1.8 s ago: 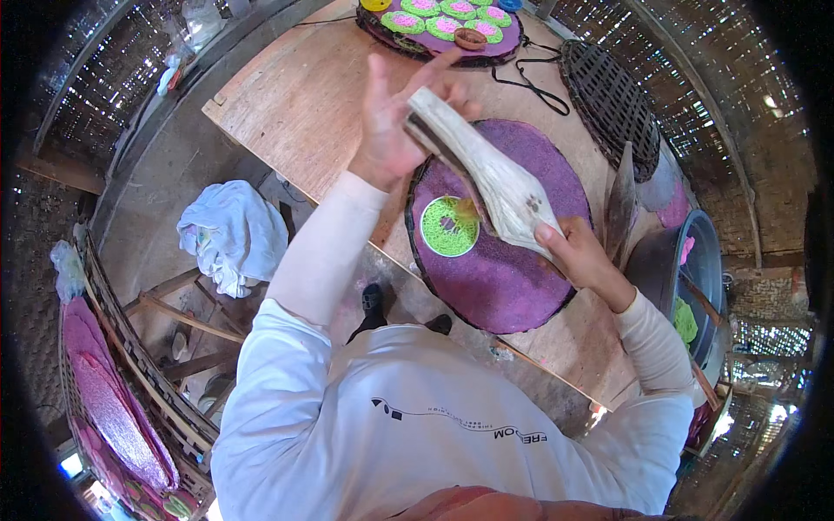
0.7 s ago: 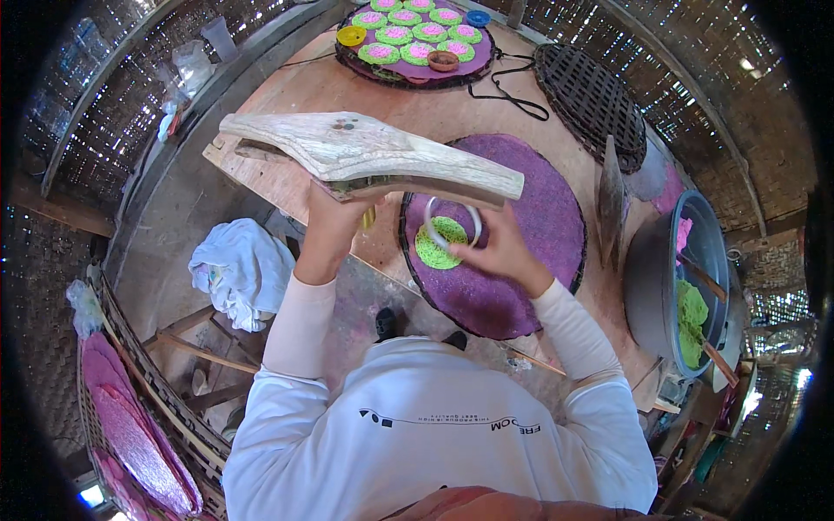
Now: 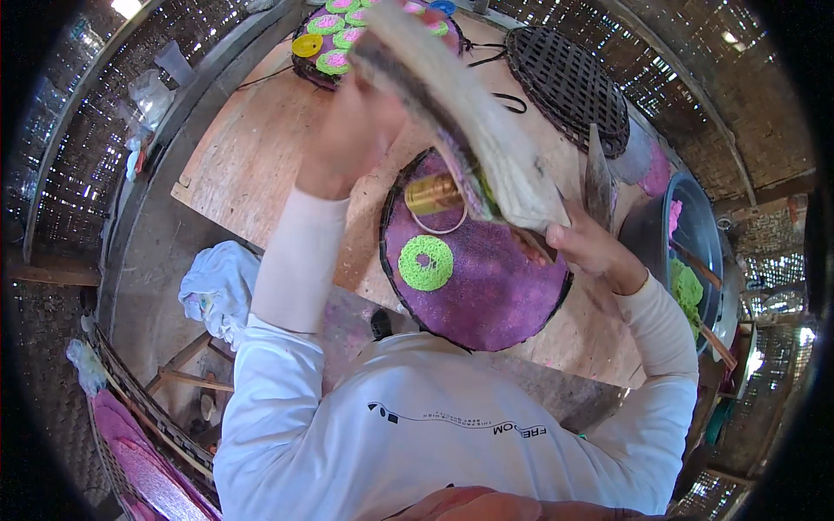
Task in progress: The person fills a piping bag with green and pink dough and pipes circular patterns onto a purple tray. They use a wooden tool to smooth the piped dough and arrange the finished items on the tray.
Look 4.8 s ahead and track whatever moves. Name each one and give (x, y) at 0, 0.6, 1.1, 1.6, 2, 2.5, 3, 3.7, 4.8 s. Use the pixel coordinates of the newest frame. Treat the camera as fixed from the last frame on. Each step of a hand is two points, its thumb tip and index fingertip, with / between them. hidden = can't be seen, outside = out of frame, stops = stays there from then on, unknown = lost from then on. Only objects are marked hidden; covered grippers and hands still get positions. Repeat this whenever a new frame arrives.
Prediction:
pale wooden press handle with white plunger: (493, 143) (457, 175) (477, 180) (493, 177) (500, 170) (465, 153) (551, 252) (667, 371) (561, 239)
wooden press base with brass barrel: (463, 189) (430, 193) (451, 202) (467, 192) (472, 177) (468, 203) (459, 248) (397, 321) (423, 281)
left hand: (404, 81)/(436, 49) (348, 81)/(350, 110) (374, 97)/(370, 125) (413, 91)/(440, 96) (447, 178)/(446, 173) (496, 195)/(495, 140) (467, 255)/(494, 207) (416, 338)/(453, 295) (484, 263)/(476, 206)
right hand: (542, 222)/(515, 239) (489, 185)/(501, 231) (511, 185)/(538, 231) (525, 194)/(537, 231) (534, 191)/(535, 228) (514, 194)/(523, 215) (569, 150)/(591, 113) (736, 404)/(754, 402) (633, 240)/(626, 246)

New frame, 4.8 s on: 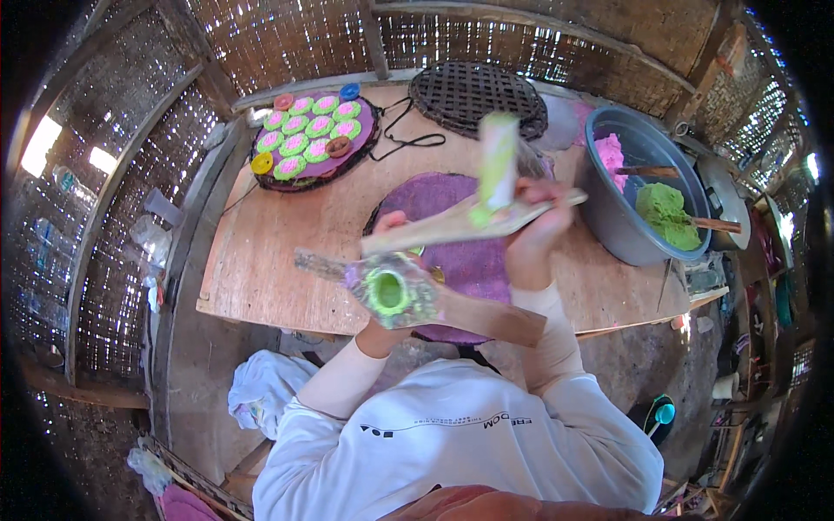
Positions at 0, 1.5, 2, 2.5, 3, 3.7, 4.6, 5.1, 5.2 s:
pale wooden press handle with white plunger: (482, 215) (533, 236) (540, 240) (528, 231) (528, 238) (535, 239) (535, 156) (499, 157) (522, 154)
wooden press base with brass barrel: (388, 290) (445, 245) (453, 246) (445, 254) (441, 258) (443, 259) (524, 226) (483, 213) (519, 208)
wooden spatula coated in green dough: (704, 223) (704, 223) (704, 223) (704, 223) (704, 223) (704, 223) (721, 218) (641, 242) (640, 240)
left hand: (424, 258)/(404, 223) (471, 243)/(464, 232) (479, 243)/(472, 235) (467, 246)/(463, 236) (459, 247)/(461, 243) (463, 248)/(466, 241) (529, 193)/(502, 167) (486, 177)/(473, 163) (522, 178)/(505, 164)
right hand: (552, 183)/(549, 191) (612, 238)/(607, 223) (613, 242)/(605, 227) (604, 252)/(597, 230) (604, 256)/(596, 229) (618, 253)/(612, 229) (722, 216)/(723, 217) (675, 258)/(672, 246) (646, 245)/(646, 221)

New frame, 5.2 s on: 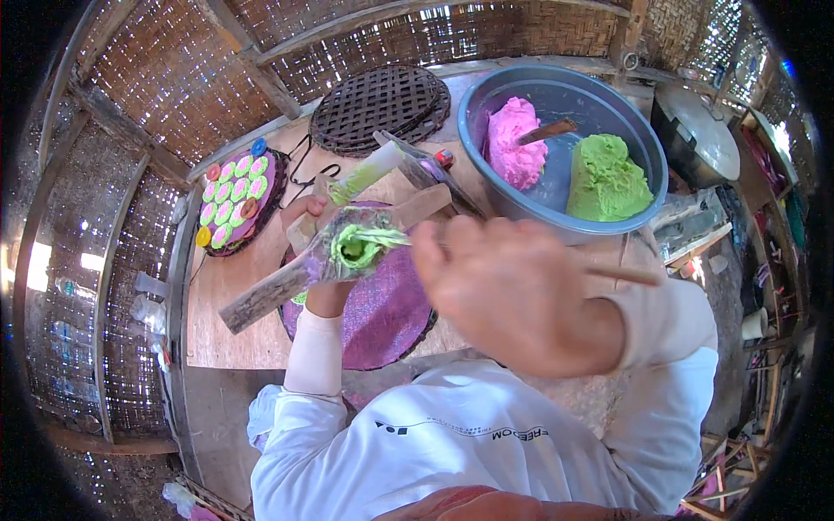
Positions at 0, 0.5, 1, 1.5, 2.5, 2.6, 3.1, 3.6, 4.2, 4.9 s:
pale wooden press handle with white plunger: (339, 191) (337, 201) (304, 215) (340, 186) (307, 246) (306, 243) (317, 235) (396, 179) (328, 162) (376, 181)
wooden press base with brass barrel: (349, 246) (342, 256) (299, 279) (318, 256) (326, 325) (322, 319) (335, 303) (414, 218) (349, 193) (403, 222)
wooden spatula coated in green dough: (482, 251) (468, 244) (464, 281) (667, 122) (588, 139) (592, 147) (632, 189) (557, 207) (485, 206) (460, 225)
left hand: (343, 216)/(323, 209) (346, 220)/(315, 213) (289, 241)/(268, 231) (302, 228)/(292, 214) (327, 293)/(317, 293) (328, 290)/(318, 287) (339, 275)/(327, 265) (426, 214)/(399, 184) (375, 184)/(336, 173) (400, 204)/(385, 184)
right hand: (457, 271)/(448, 239) (412, 262)/(405, 236) (531, 279)/(516, 249) (689, 134)/(688, 125) (569, 156)/(572, 157) (573, 168)/(574, 167) (603, 215)/(602, 211) (582, 212)/(580, 205) (507, 239)/(506, 213) (469, 233)/(478, 233)

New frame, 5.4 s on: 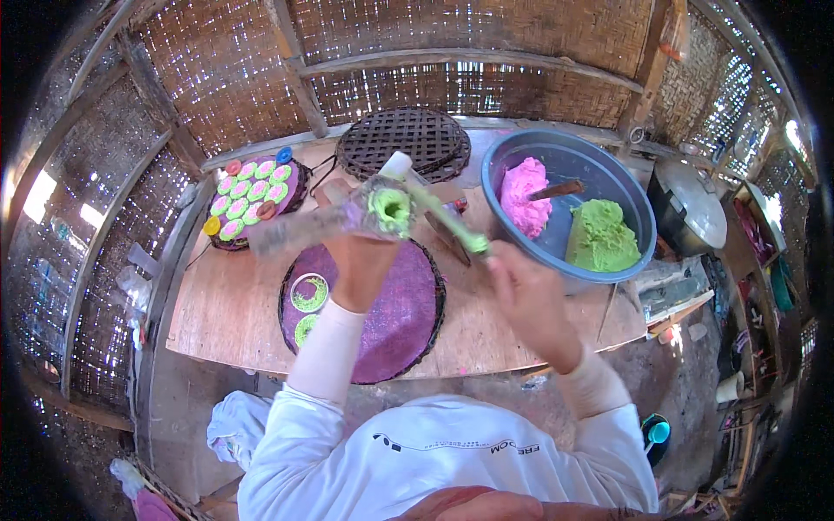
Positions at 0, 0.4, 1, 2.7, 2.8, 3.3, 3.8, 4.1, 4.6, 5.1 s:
pale wooden press handle with white plunger: (375, 182) (375, 166) (383, 273) (331, 203) (290, 210) (317, 232) (297, 247) (285, 256) (302, 233) (228, 245)
wooden press base with brass barrel: (384, 211) (367, 195) (273, 251) (272, 243) (275, 247) (305, 263) (284, 269) (274, 277) (292, 262) (232, 280)
wooden spatula coated in green dough: (476, 244) (526, 258) (617, 238) stops
left hand: (411, 204)/(383, 189) (370, 193)/(354, 181) (298, 251)/(300, 213) (199, 192)/(230, 159) (200, 190)/(239, 149) (246, 209)/(256, 196) (240, 221)/(247, 203) (224, 231)/(236, 215) (230, 227)/(265, 201) (249, 282)/(235, 262)
right hand: (497, 265)/(498, 247) (545, 279)/(542, 265) (494, 226)/(482, 230) (339, 248)/(348, 258) (347, 240)/(355, 264) (361, 254)/(386, 270) (327, 267)/(351, 279) (314, 276)/(343, 290) (330, 258)/(353, 261) (324, 296)/(306, 282)

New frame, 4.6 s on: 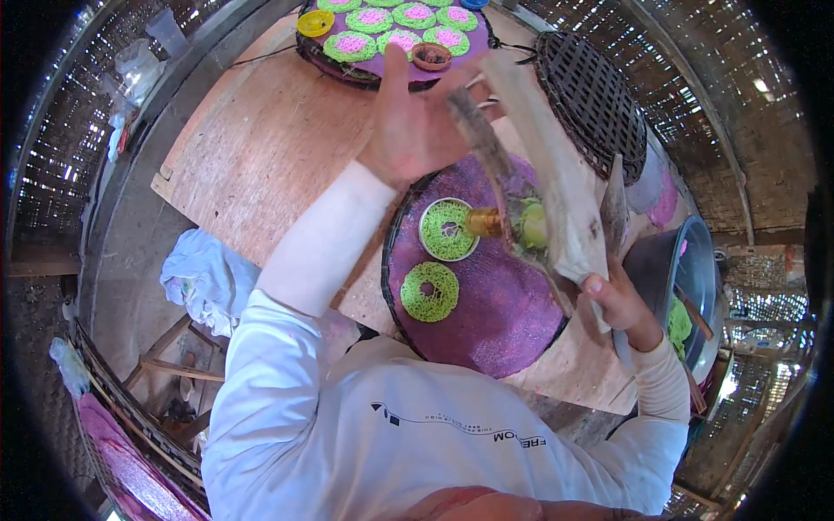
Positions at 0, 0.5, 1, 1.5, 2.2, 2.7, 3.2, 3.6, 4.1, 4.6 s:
pale wooden press handle with white plunger: (567, 202) (406, 102) (307, 119) (298, 114) (312, 99) (638, 137) (592, 153) (552, 161) (557, 179) (534, 155)
wooden press base with brass barrel: (511, 219) (376, 174) (304, 184) (300, 180) (309, 167) (565, 156) (551, 173) (516, 171) (524, 187) (503, 164)
white ring mold: (450, 229) (450, 229) (448, 233) (448, 227) (494, 186) (488, 195) stops
left hand: (433, 74)/(508, 75) (419, 204)/(398, 141) (339, 207)/(329, 181) (342, 205)/(333, 180) (351, 195)/(345, 167) (570, 196)/(576, 122) outside/(548, 2) (462, 29)/(482, 47) (470, 54)/(480, 72) (447, 25)/(444, 51)
right hand: (585, 277)/(561, 255) (473, 246)/(465, 216) (456, 251)/(422, 226) (461, 262)/(463, 190) (489, 220)/(519, 148) (664, 250)/(587, 208) (620, 203)/(565, 216) (568, 210)/(544, 218) (578, 215)/(569, 239) (551, 199)/(554, 221)

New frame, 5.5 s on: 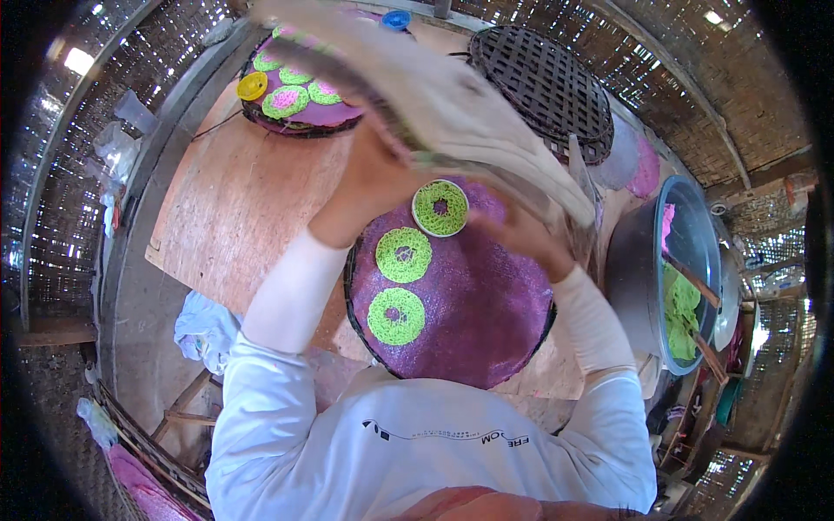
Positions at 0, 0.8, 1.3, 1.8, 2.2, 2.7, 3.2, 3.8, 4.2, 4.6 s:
pale wooden press handle with white plunger: (437, 104) (224, 212) (276, 245) (528, 331) (472, 350) (471, 350) (454, 338) (505, 322) (399, 306) (303, 313)
wooden press base with brass barrel: (410, 150) (237, 253) (284, 291) (477, 366) (444, 371) (447, 371) (429, 355) (472, 339) (399, 348) (321, 348)
white ring mold: (440, 208) (462, 215) (442, 352) (440, 361) (440, 361) (440, 361) (440, 361) (440, 361) (442, 356) (443, 349)
left hand: (453, 169)/(433, 107) (268, 250)/(234, 216) (320, 296)/(292, 253) (417, 412)/(461, 270) (329, 274)/(345, 302) (340, 276)/(348, 304) (318, 268)/(326, 302) (417, 346)/(448, 276) (442, 342)/(421, 304) (347, 336)/(339, 327)
right hand: (474, 218)/(475, 174) (464, 257)/(485, 178) (443, 374)/(469, 315) (550, 423)/(516, 396) (508, 353)/(511, 369) (506, 355)/(526, 373) (486, 356)/(515, 343) (534, 365)/(540, 363) (455, 372)/(456, 317) (447, 368)/(459, 301)

